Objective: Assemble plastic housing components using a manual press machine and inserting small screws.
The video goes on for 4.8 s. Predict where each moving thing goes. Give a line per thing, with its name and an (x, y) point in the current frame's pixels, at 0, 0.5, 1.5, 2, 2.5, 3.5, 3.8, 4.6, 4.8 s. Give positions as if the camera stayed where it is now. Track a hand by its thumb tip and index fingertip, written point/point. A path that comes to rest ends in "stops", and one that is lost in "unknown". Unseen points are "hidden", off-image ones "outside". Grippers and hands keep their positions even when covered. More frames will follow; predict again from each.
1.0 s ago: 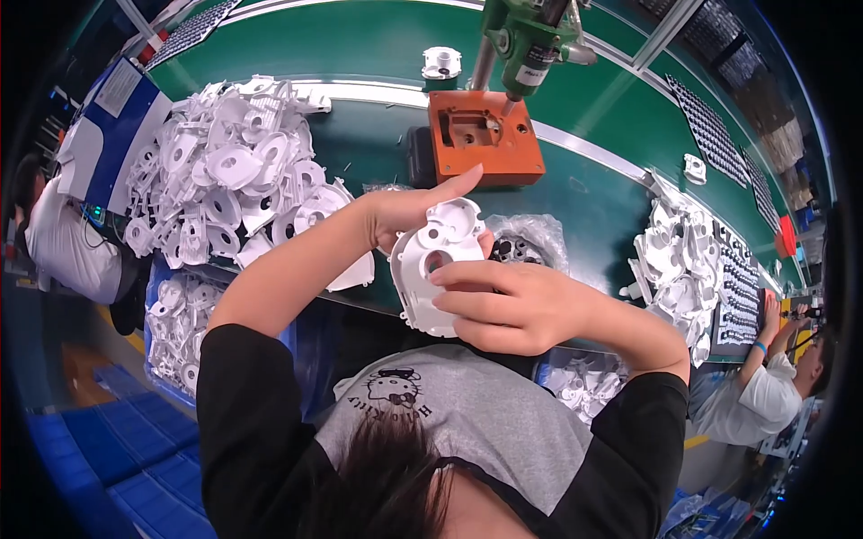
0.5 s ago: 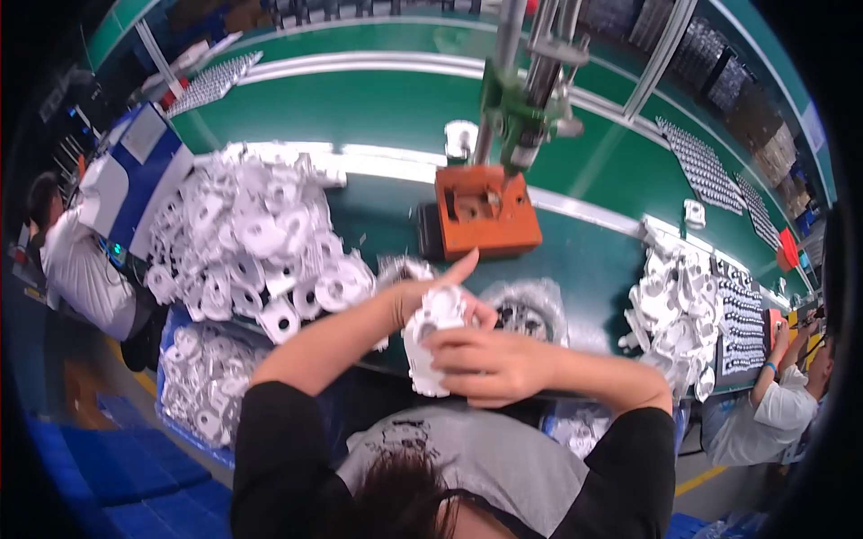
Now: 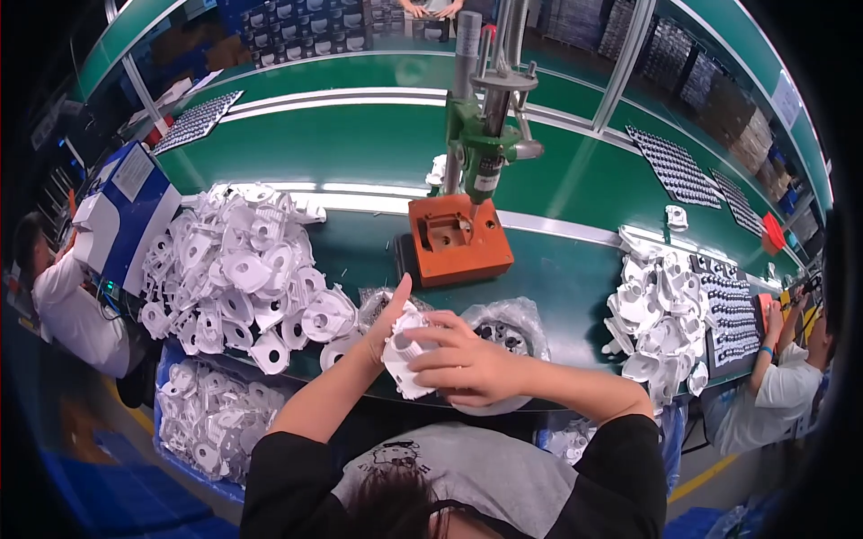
white plastic housing: (409, 350) (463, 304) (456, 281) (456, 231) (453, 227) (447, 227) (449, 228) stops
left hand: (403, 269)/(453, 319) (418, 268)/(422, 264) (439, 295)/(435, 260) (440, 246)/(439, 237) (444, 244)/(443, 239) (458, 274)/(453, 239) (453, 272)/(449, 240) (443, 272)/(442, 240) (440, 273)/(440, 240)
right hand: (443, 389)/(419, 380) (486, 318)/(471, 290) (473, 314)/(479, 280) (517, 324)/(518, 310) (510, 342)/(511, 337) (473, 236)/(472, 225) (474, 238)/(476, 231) (380, 314)/(379, 308) (380, 318)/(379, 310)

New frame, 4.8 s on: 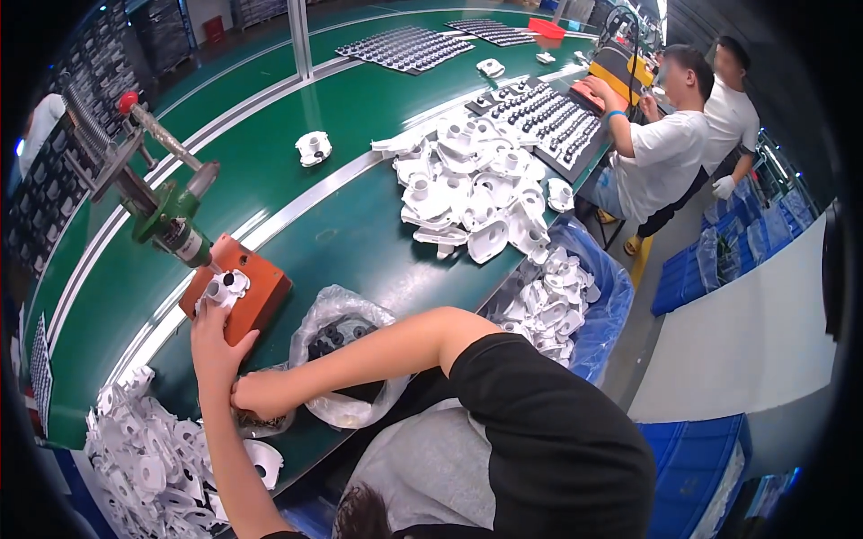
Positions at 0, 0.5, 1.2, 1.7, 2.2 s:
left hand: (249, 336)/(226, 312) (250, 336)/(226, 313) (260, 328)/(231, 306) (268, 321)/(234, 302) (268, 320)/(231, 295)
right hand: (252, 412)/(246, 406) (255, 420)/(252, 413) (260, 396)/(249, 391) (232, 263)/(235, 256) (238, 272)/(236, 265)

